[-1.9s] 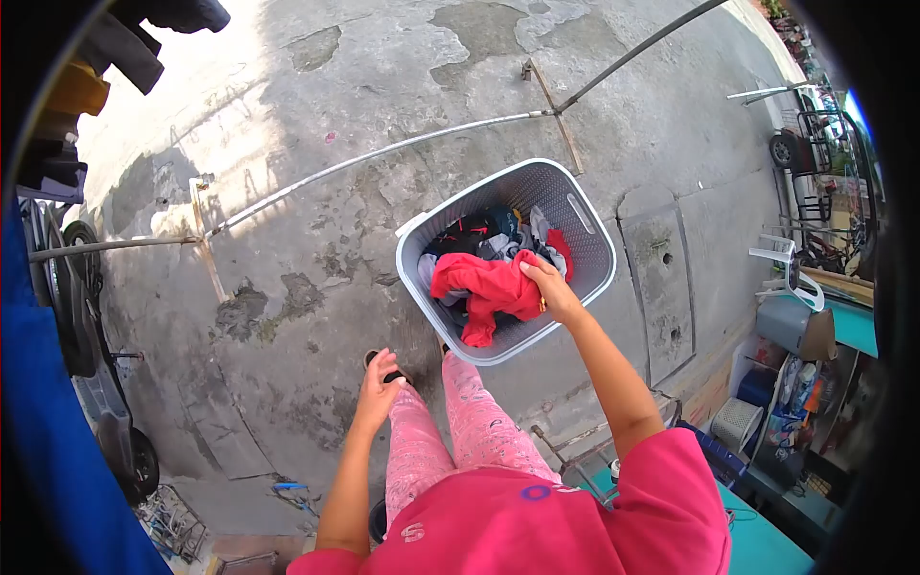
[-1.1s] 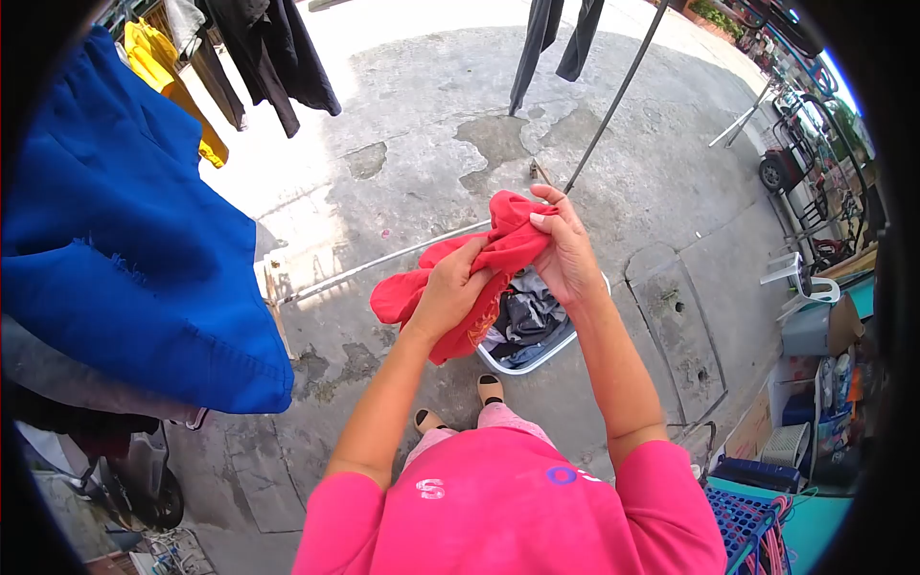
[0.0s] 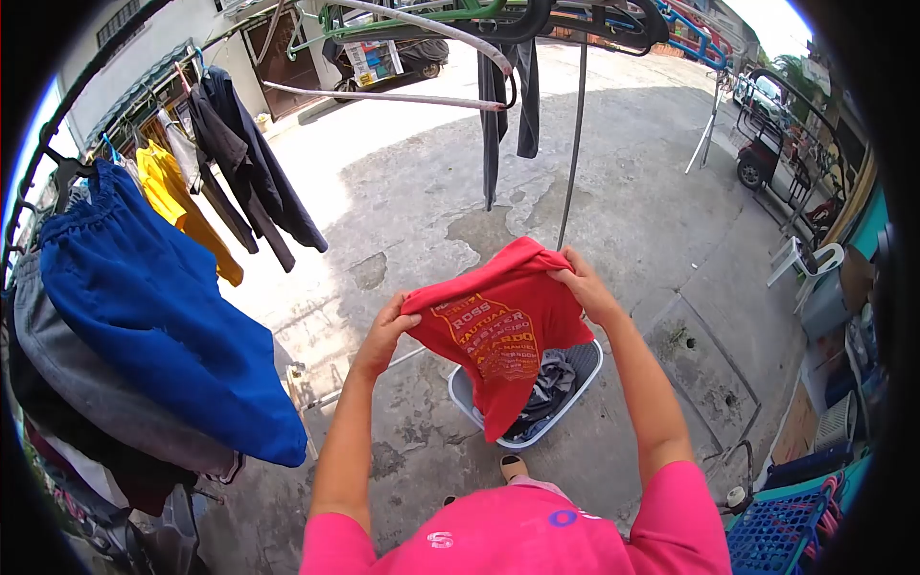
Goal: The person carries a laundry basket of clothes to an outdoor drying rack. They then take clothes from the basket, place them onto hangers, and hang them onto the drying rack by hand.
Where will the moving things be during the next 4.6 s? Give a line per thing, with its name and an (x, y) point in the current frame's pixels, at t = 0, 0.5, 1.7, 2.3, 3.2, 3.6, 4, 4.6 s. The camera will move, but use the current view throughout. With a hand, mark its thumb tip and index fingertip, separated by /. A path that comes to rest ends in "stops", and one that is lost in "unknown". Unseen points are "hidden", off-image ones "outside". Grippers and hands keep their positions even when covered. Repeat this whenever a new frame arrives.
red printed T-shirt: (496, 328) (504, 371) (463, 385) (446, 407) (276, 393) (281, 400) (327, 385) (384, 364)
pink wire hanger: (417, 65) (417, 65) (417, 65) (417, 65) (360, 61) (388, 50) (418, 288) (421, 301)
left hand: (414, 309)/(419, 296) (436, 389)/(440, 374) (425, 342)/(425, 334) (399, 409)/(395, 396) (232, 298)/(243, 282) (230, 319)/(246, 298) (267, 346)/(276, 308) (343, 323)/(348, 305)
right hand: (549, 276)/(549, 264) (574, 287)/(571, 280) (435, 328)/(426, 315) (452, 364)/(457, 362) (297, 3)/outside outside (384, 289)/(389, 286) (408, 302)/(404, 300)

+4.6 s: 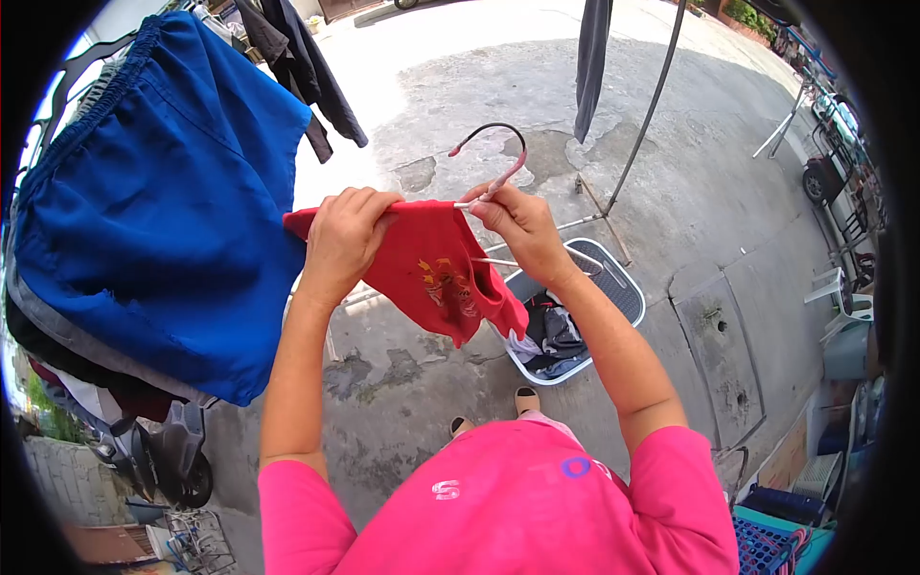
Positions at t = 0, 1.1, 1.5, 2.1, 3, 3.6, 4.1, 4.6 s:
red printed T-shirt: (431, 273) (400, 334) (451, 322) (474, 295) (468, 142) (371, 27) (357, 22) (355, 95)
pink wire hanger: (482, 208) (372, 267) (388, 277) (457, 208) (359, 14) outside outside hidden
left hand: (389, 220)/(399, 199) (309, 314)/(307, 305) (335, 328)/(334, 314) (391, 259)/(389, 250) (336, 325)/(341, 311) (312, 340)/(315, 335) (334, 311)/(334, 306) (348, 456)/(347, 452)
right hand: (475, 205)/(468, 202) (527, 295)/(530, 285) (589, 261)/(593, 253) (624, 184)/(633, 159) (464, 31)/(477, 29) outside outside (454, 284)/(451, 283)

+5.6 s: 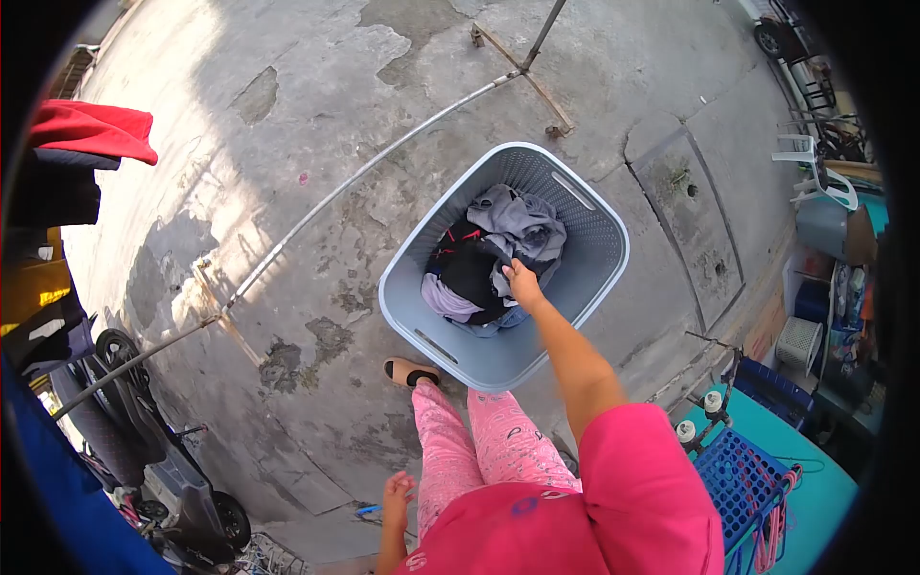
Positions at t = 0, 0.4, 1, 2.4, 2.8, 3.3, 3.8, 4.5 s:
black and white patterned shorts: (517, 230) (583, 248) (501, 458) (406, 453) (365, 442) (415, 493) (334, 526) (336, 523)
left hand: (405, 481)/(403, 473) (422, 402)/(419, 383) (433, 513)/(449, 469) (262, 405)/(261, 391) (185, 462)/(208, 447) (285, 478)/(297, 458) (253, 524)/(234, 510) (265, 530)/(247, 512)
right hand: (504, 268)/(508, 265) (711, 190)/(681, 166) outside/(811, 469) (577, 475)/(586, 456) (633, 329)/(620, 305) (422, 556)/(389, 552) unknown

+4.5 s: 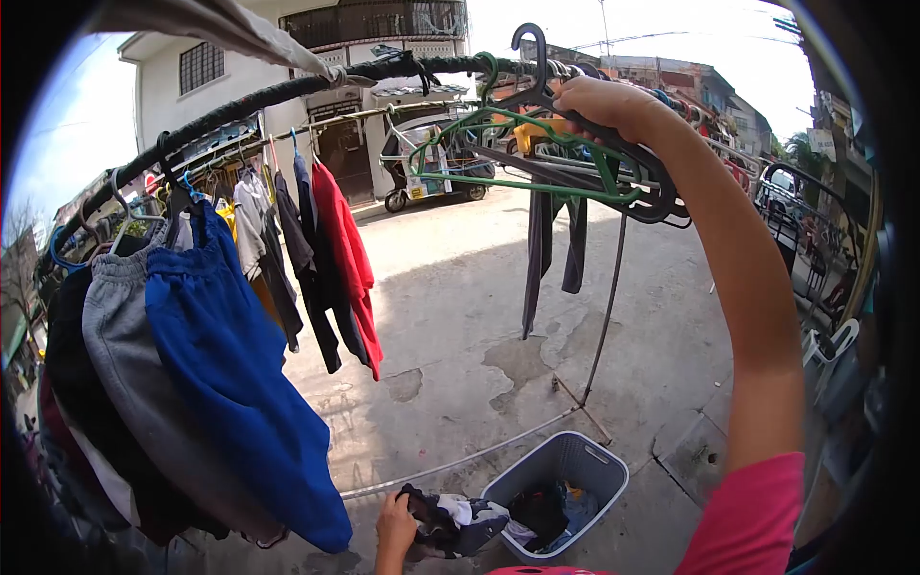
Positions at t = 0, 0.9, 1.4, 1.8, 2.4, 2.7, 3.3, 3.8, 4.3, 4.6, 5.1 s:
black and white patterned shorts: (453, 522) (492, 464) (478, 462) (489, 466) (448, 476) (368, 385) (297, 376) stops
black plastic hanger: (582, 137) (485, 386) (491, 426) (500, 442) (379, 364) (215, 200) (226, 161) stops
black shorts with red stripes: (538, 513) (538, 513) (538, 513) (538, 513) (538, 513) (538, 513) (538, 513) (538, 513) (537, 515) (535, 502) (572, 457)
left hand: (405, 511)/(407, 495) (462, 443)/(470, 428) (393, 439)/(410, 428) (428, 444)/(443, 438) (415, 456)/(397, 435) (379, 411)/(365, 387) (363, 458)/(366, 440) outside outside (484, 558)/(479, 551) (588, 454)/(545, 418)
right hand: (555, 105)/(554, 115) (528, 447)/(523, 445) (562, 438)/(555, 426) (558, 446)/(551, 439) (421, 436)/(401, 406) (224, 259)/(227, 244) (284, 222)/(299, 200) (543, 453)/(541, 453) (554, 520)/(569, 517) (555, 504)/(555, 505) (580, 427)/(576, 430)

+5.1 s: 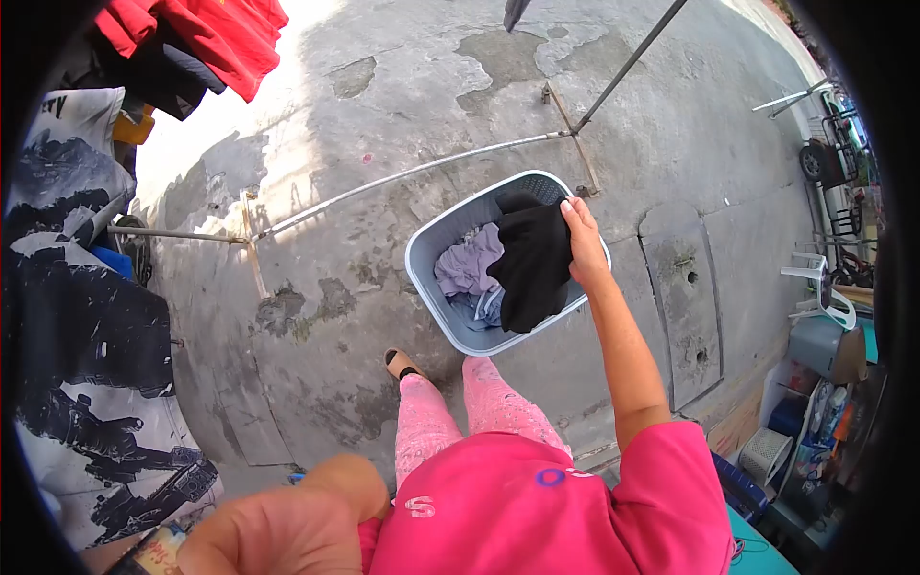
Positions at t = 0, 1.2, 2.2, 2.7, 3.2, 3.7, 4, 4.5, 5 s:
black shorts with red stripes: (533, 263) (506, 451) (468, 341) (418, 345) (343, 364) (376, 321) (412, 318) (441, 304) (482, 393)
green plastic hanger: hidden hidden hidden hidden hidden (859, 192) (507, 81) (461, 264) (67, 361)
right hand: (563, 204)/(554, 205) (649, 342)/(551, 390) (578, 413)/(591, 401) unknown

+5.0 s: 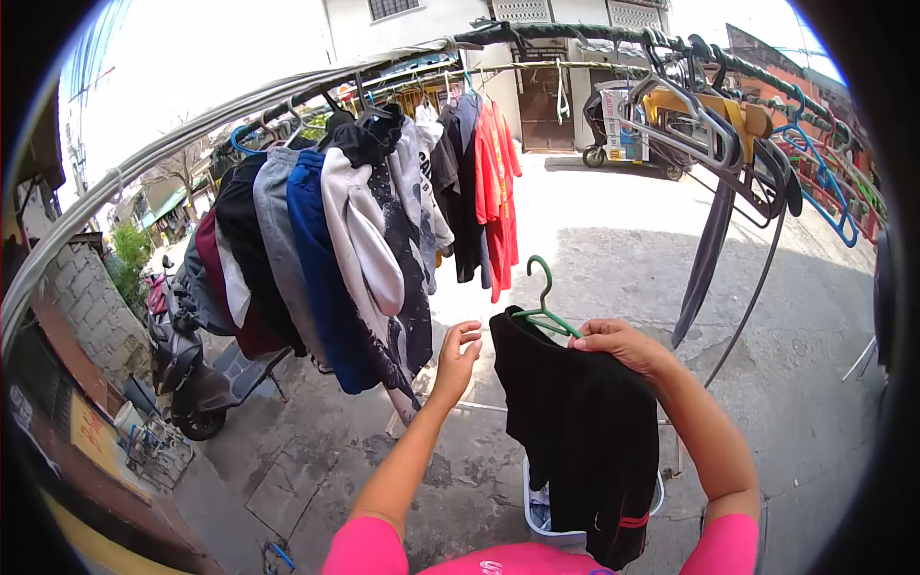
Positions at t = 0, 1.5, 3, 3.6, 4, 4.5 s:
black shorts with red stripes: (578, 431) (485, 358) (387, 339) stops
green plastic hanger: (543, 316) (470, 291) hidden hidden hidden hidden
lavender garment: (561, 486) (561, 486) (561, 486) (559, 482) (590, 439) (604, 445)
left hand: (480, 343)/(478, 327) (499, 380)/(503, 378) (436, 561)/(436, 560) outside (541, 470)/(543, 461) (622, 426)/(622, 429)
right hand: (575, 341)/(571, 346) (501, 329)/(496, 302) (615, 465)/(616, 464) (568, 496)/(570, 493) (597, 433)/(594, 435) (654, 404)/(642, 416)

